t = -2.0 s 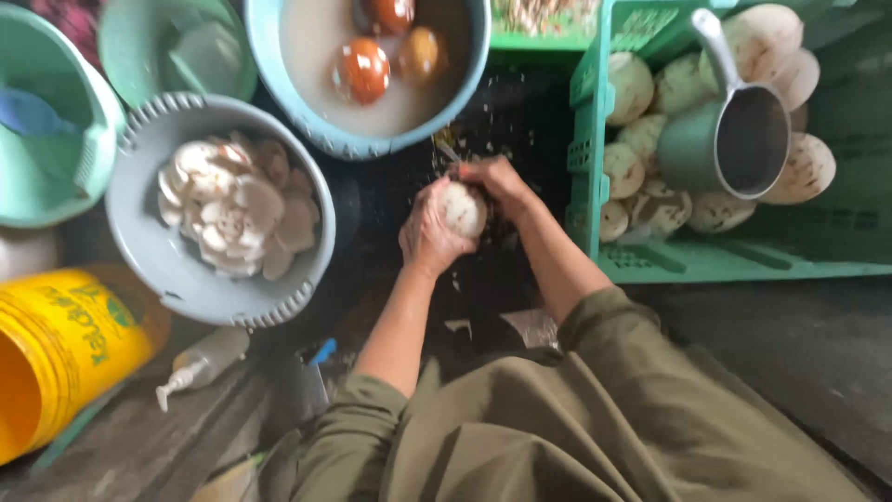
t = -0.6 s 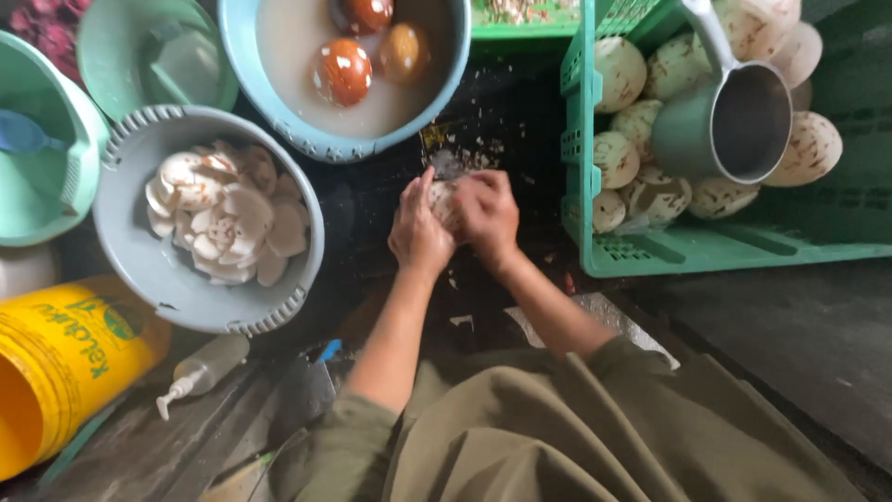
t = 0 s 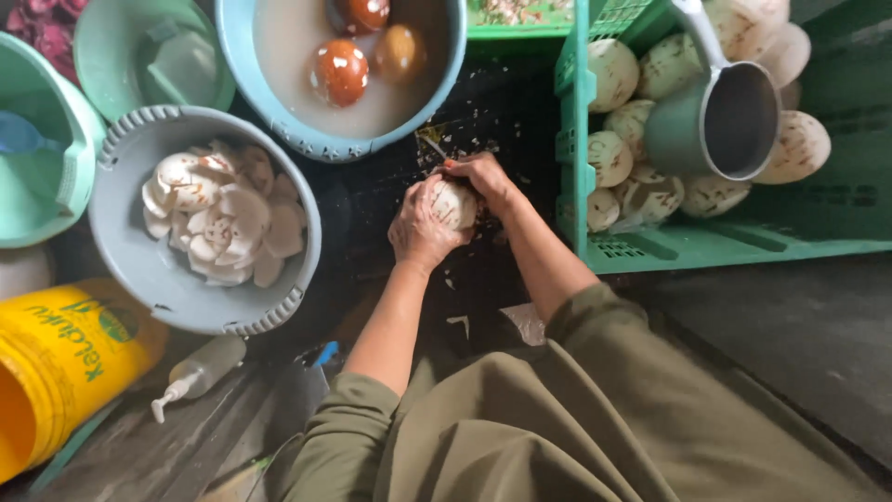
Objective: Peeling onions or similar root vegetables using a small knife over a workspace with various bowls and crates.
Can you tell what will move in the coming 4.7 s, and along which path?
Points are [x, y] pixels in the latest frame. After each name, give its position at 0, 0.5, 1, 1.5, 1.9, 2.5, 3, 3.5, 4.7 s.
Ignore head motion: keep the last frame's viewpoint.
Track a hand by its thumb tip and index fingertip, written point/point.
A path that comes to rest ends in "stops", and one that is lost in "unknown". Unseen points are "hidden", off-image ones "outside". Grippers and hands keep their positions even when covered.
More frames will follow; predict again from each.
white peeled coconut with brown flecks: [450, 205] [447, 203] [450, 200] [448, 199] [429, 223] [429, 223] [429, 223] [438, 199] [451, 205]
small metal peeling knife: [438, 149] [431, 189] [445, 141] [433, 146] [516, 139] [519, 142] [508, 148] [464, 131] hidden
left hand: [473, 237]/[440, 176] [460, 212]/[440, 169] [471, 239]/[438, 175] [472, 229]/[427, 166] [487, 409]/[483, 382] outside [441, 373]/[455, 350] [465, 228]/[427, 170] [469, 234]/[441, 178]
right hand: [442, 165]/[442, 167] [443, 203]/[437, 185] [448, 163]/[446, 166] [443, 167]/[444, 165] [534, 151]/[534, 132] [543, 153]/[547, 140] [530, 160]/[534, 153] [465, 181]/[462, 160] [459, 174]/[459, 176]

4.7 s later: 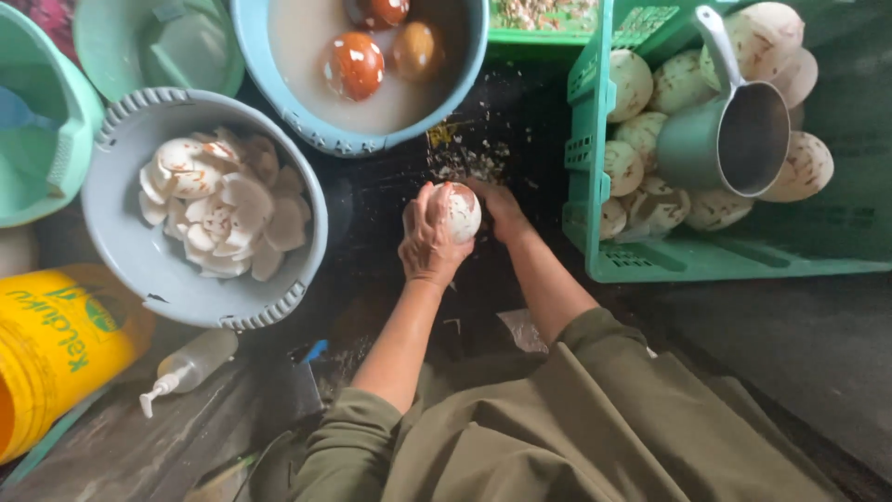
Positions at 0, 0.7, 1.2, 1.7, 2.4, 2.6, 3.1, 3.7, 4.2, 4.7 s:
white peeled coconut with brown flecks: [456, 212] [448, 208] [458, 208] [458, 200] [456, 208] [452, 205] [455, 195] [449, 214] [445, 199] [452, 189]
small metal peeling knife: hidden [434, 177] [446, 143] [472, 139] [460, 144] [473, 145] [435, 178] [482, 156] [436, 166] [475, 119]
left hand: [472, 241]/[447, 184] [445, 214]/[429, 186] [472, 245]/[448, 182] [465, 233]/[451, 177] [473, 236]/[448, 175] [481, 235]/[442, 174] [469, 227]/[445, 177] [468, 252]/[438, 179] [453, 201]/[435, 168] [478, 216]/[437, 153]
right hand: [462, 179]/[461, 182] [446, 193]/[445, 186] [450, 164]/[446, 164] [469, 171]/[461, 173] [464, 170]/[456, 169] [487, 181]/[468, 170] [457, 187]/[454, 182] [476, 182]/[475, 183] [450, 186]/[447, 177] [485, 145]/[486, 132]

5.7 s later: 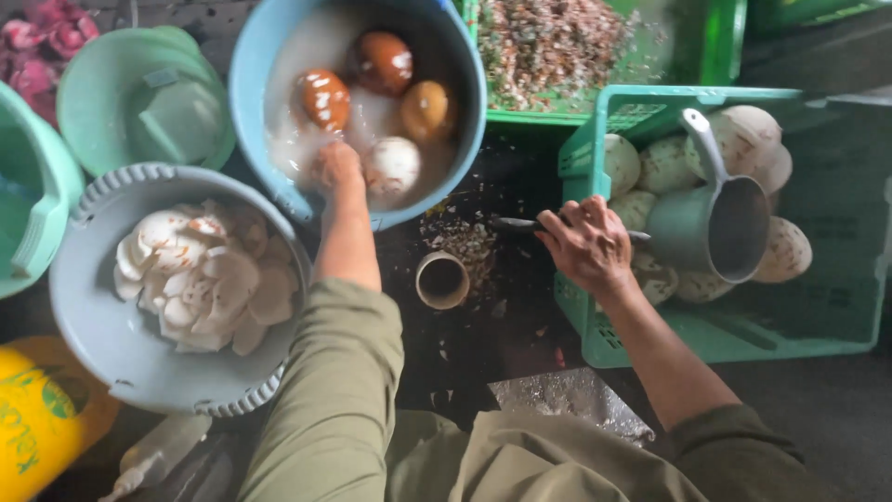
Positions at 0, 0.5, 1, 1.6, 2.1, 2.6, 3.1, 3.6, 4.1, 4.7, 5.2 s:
white peeled coconut with brown flecks: [392, 165] [389, 151] [698, 232] [683, 266] [673, 289] stops
small metal peeling knife: [520, 224] [515, 225] [536, 218] [568, 207] [520, 207] [504, 211] [549, 205] [635, 214] [493, 211] [531, 205] [538, 200]
orange-brown coconut with white chips: [323, 100] [323, 100] [323, 100] [323, 100] [323, 100] [323, 100] [323, 100] [323, 100] [323, 100] [354, 125] [376, 147]
left hand: [341, 140]/[339, 139] [413, 146]/[370, 112] [695, 266]/[714, 207] [731, 246]/[774, 243] [725, 281]/[697, 296] [631, 324]/[641, 307] [661, 281]/[660, 281] [696, 281]/[710, 250] [724, 327]/[729, 285] [383, 155]/[341, 96] [321, 158]/[363, 141]
right hand: [539, 227]/[547, 217] [535, 230]/[542, 219] [570, 213]/[561, 212] [608, 216]/[614, 212] [576, 202]/[576, 193] [521, 222]/[533, 207] [597, 238]/[610, 220] [693, 248]/[712, 219] [506, 228]/[523, 215] [553, 217]/[567, 196] [556, 213]/[569, 195]

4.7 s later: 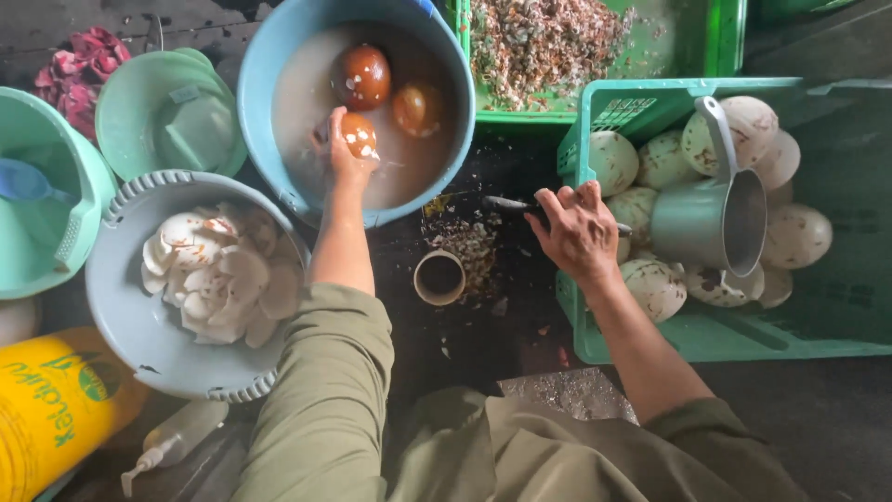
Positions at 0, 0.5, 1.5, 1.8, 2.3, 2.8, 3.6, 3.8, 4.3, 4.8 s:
small metal peeling knife: [510, 204] [519, 201] [479, 210] [463, 227] [456, 211] [420, 243] [465, 215] [461, 215] [456, 210] [436, 228]
orange-brown coconut with white chips: [354, 137] [363, 148] [450, 265] [449, 266] [446, 257] [449, 247] [448, 263] [449, 260] [452, 261] [451, 268]
left hand: [381, 165]/[341, 110] [311, 158]/[352, 145] [474, 298]/[432, 246] [459, 287]/[444, 235] [465, 289]/[441, 233] [463, 270]/[442, 235] [468, 287]/[447, 238] [463, 287]/[449, 235] [473, 294]/[452, 238] [472, 291]/[452, 233]
right hand: [533, 215]/[543, 194] [537, 212]/[547, 195] [478, 230]/[478, 238] [465, 256]/[465, 252] [458, 234]/[461, 237] [443, 256]/[442, 242] [468, 246]/[468, 244] [460, 243]/[456, 247] [458, 239]/[456, 235] [452, 247]/[452, 238]

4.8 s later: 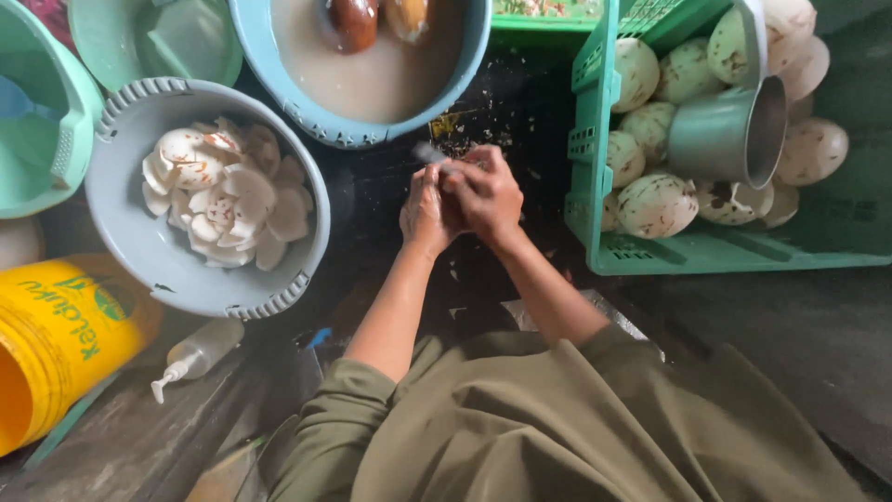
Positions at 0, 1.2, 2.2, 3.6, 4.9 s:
small metal peeling knife: [432, 156] [444, 158] [441, 153] [419, 168] [512, 186]
orange-brown coconut with white chips: [449, 199] [441, 192] [451, 199] [421, 215] [455, 184]
left hand: [469, 224]/[448, 163] [465, 217]/[441, 167] [472, 224]/[446, 169] [449, 242]/[418, 181] [475, 221]/[442, 155]
right hand: [449, 177]/[449, 168] [459, 184]/[466, 174] [442, 174]/[445, 173] [426, 192]/[434, 184] [520, 213]/[523, 206]

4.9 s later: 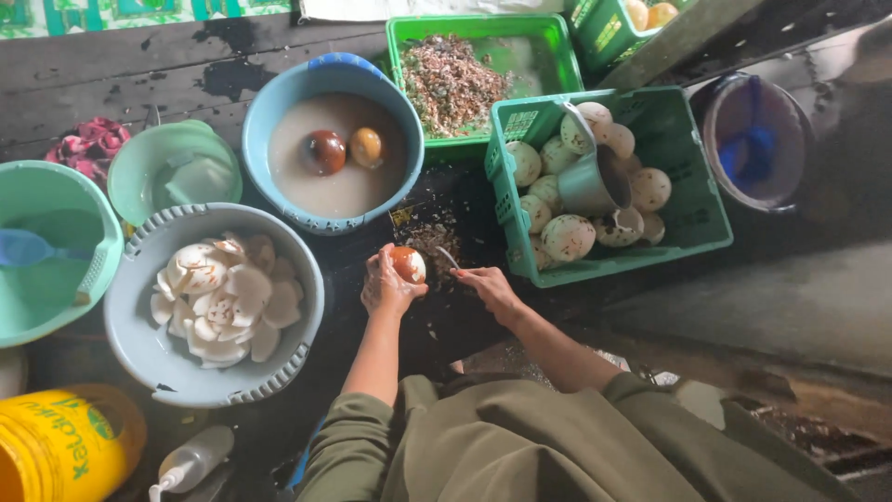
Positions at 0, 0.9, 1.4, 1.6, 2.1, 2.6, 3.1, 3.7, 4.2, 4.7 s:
small metal peeling knife: [447, 258] [446, 266] [429, 225] [424, 219] [424, 224] [421, 209] [387, 243] [409, 222] [414, 218] [387, 238]
left hand: [426, 291]/[392, 246] [433, 280]/[394, 233] [437, 282]/[404, 239] [435, 281]/[407, 239] [432, 287]/[411, 244] [421, 264]/[409, 232] [414, 297]/[399, 243] [420, 291]/[400, 241] [423, 288]/[401, 244] [412, 282]/[394, 240]
right hand: [457, 274]/[460, 274] [453, 281]/[452, 286] [434, 242]/[429, 244] [430, 238]/[426, 237] [433, 243]/[429, 247] [429, 228]/[423, 231] [407, 245]/[404, 241] [413, 228]/[407, 235] [412, 235]/[410, 239] [403, 243]/[403, 236]

